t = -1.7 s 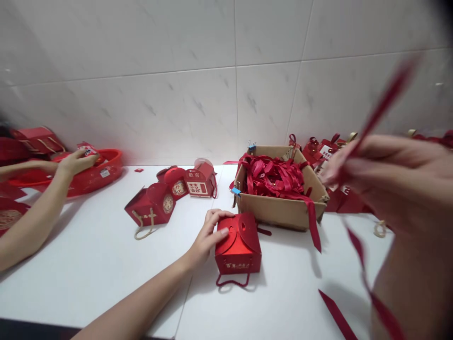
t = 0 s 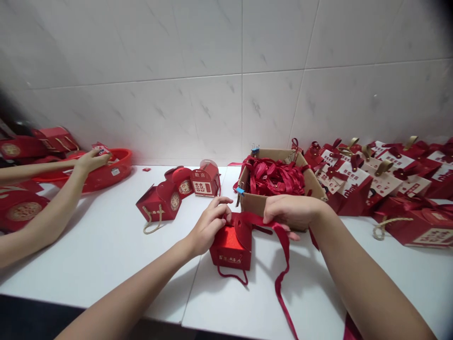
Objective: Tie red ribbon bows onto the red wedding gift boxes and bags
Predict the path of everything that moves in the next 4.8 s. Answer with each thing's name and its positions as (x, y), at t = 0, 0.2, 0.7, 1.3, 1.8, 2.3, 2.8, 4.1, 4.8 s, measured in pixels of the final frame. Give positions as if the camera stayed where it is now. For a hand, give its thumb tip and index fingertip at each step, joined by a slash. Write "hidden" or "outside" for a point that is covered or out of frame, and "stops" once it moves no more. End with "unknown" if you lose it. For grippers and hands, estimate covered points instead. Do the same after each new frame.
red gift box with cord handles: (231, 246) (232, 246) (236, 245) (240, 244) (239, 242) (239, 243) (239, 242) (241, 248) (242, 246)
red satin ribbon: (285, 247) (285, 251) (288, 247) (291, 252) (295, 250) (265, 239) (282, 203) (231, 225) (253, 227)
left hand: (223, 222)/(228, 225) (226, 223)/(236, 223) (241, 225)/(247, 224) (246, 227)/(247, 229) (235, 214)/(236, 220) (233, 194)/(235, 195) (234, 227)/(233, 215) (219, 222)/(221, 213) (221, 209)/(221, 202)
right hand: (266, 225)/(282, 224) (263, 229)/(277, 226) (270, 223)/(290, 230) (272, 229)/(289, 233) (264, 217)/(278, 224) (261, 186)/(258, 192) (360, 134)/(357, 140) (236, 221)/(244, 230) (271, 199)/(267, 199)

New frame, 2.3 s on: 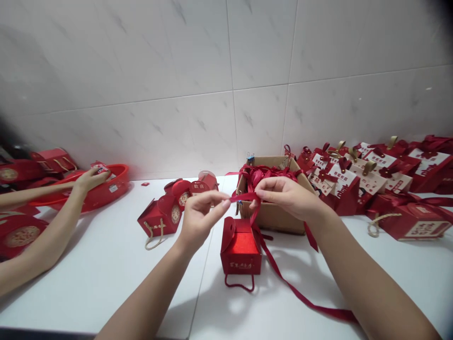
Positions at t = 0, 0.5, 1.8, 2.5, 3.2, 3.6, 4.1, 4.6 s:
red satin ribbon: (264, 244) (277, 209) (232, 234) (253, 234) (219, 208) (216, 206) (217, 216) (213, 215)
left hand: (232, 203)/(234, 204) (235, 236)/(234, 223) (220, 231)/(222, 223) (222, 219)/(221, 212) (174, 154)/(162, 145) (182, 166)/(165, 144) (185, 174)/(146, 132) (193, 168)/(191, 163)
right hand: (257, 194)/(255, 200) (334, 145)/(332, 151) (237, 229)/(245, 237) (267, 206)/(264, 205) (291, 267)/(285, 260) (290, 264)/(287, 266) (317, 213)/(313, 208) (284, 165)/(279, 164)

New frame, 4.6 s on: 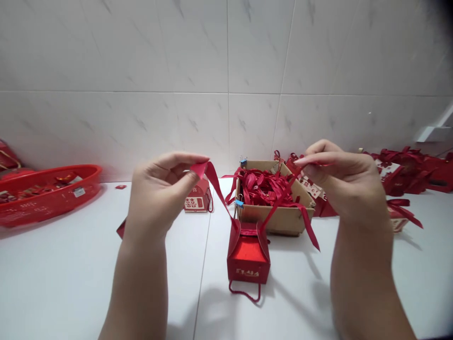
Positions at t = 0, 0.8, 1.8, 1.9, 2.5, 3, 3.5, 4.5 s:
red satin ribbon: (234, 219) (252, 214) (245, 223) (244, 222) (254, 202) (257, 212) (257, 241) (267, 249)
left hand: (206, 167)/(205, 161) (262, 167)/(258, 169) (260, 183)/(248, 194) (258, 181)/(250, 192) (251, 186)/(253, 183) (214, 205)/(212, 197) (189, 250)/(187, 250) (212, 249)/(222, 234)
right hand: (306, 166)/(305, 166) (291, 160)/(291, 156) (271, 192)/(257, 197) (272, 190)/(254, 195) (263, 180)/(253, 176) (316, 211)/(307, 208) (352, 261)/(348, 262) (344, 261)/(333, 239)

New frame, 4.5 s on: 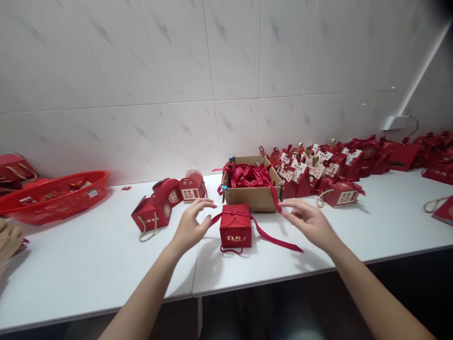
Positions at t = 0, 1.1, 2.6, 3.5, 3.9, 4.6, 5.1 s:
red gift box with cord handles: (236, 227) (236, 227) (238, 234) (238, 235) stops
red satin ribbon: (242, 215) (243, 208) (228, 214) (228, 219) (232, 214) (237, 212) (237, 213)
left hand: (202, 217)/(210, 208) (246, 196)/(242, 200) (236, 194)/(239, 197) (222, 217)/(217, 227) (237, 192)/(238, 197) (236, 216)/(233, 218) (238, 219)/(234, 216)
right hand: (288, 215)/(287, 204) (246, 205)/(244, 202) (234, 216)/(232, 221) (239, 210)/(237, 213) (234, 216)/(234, 223) (238, 215)/(238, 213) (240, 216)/(238, 215)

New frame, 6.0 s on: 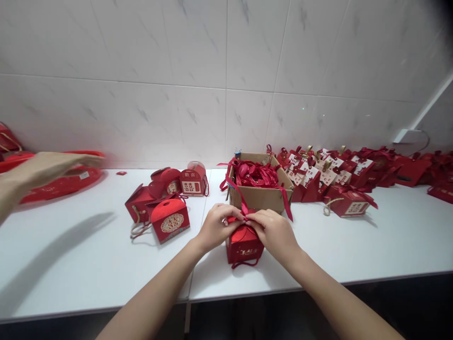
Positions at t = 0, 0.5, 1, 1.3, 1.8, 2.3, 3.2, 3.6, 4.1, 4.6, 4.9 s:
red gift box with cord handles: (244, 242) (245, 243) (244, 243) (241, 244) (242, 242) (244, 240) (244, 231) stops
red satin ribbon: (245, 216) (247, 218) (247, 218) (247, 220) (249, 222) (248, 225) (243, 224) (240, 226) (243, 225) stops
left hand: (243, 220)/(243, 222) (242, 220)/(244, 224) (243, 217)/(243, 211) (246, 225)/(243, 223) (239, 224)/(240, 224) (239, 221)/(244, 222) (239, 221)/(246, 220) (236, 219)/(242, 218) (237, 215)/(239, 217) (237, 216)/(237, 220) (242, 229)/(237, 227)
right hand: (250, 220)/(245, 221) (249, 220)/(247, 226) (246, 217)/(243, 226) (246, 219)/(242, 227) (255, 207)/(261, 201) (274, 222)/(270, 217) (256, 219)/(244, 225) (261, 220)/(241, 230) (262, 223)/(245, 238) stops

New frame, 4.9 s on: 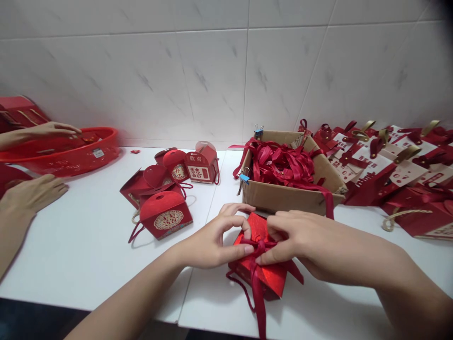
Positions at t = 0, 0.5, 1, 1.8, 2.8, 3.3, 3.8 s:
red satin ribbon: (260, 248) (259, 247) (260, 247) (260, 247) (252, 242) stops
left hand: (253, 252)/(246, 248) (254, 244)/(245, 243) (258, 252)/(244, 246) (258, 237)/(244, 249) (248, 230)/(250, 249) (246, 231)/(250, 248) (263, 245)/(259, 246)
right hand: (290, 249)/(257, 271) (290, 249)/(257, 269) (289, 249)/(257, 271) (282, 241)/(282, 252) (287, 247)/(265, 261) (284, 248)/(258, 250) (282, 253)/(263, 264)

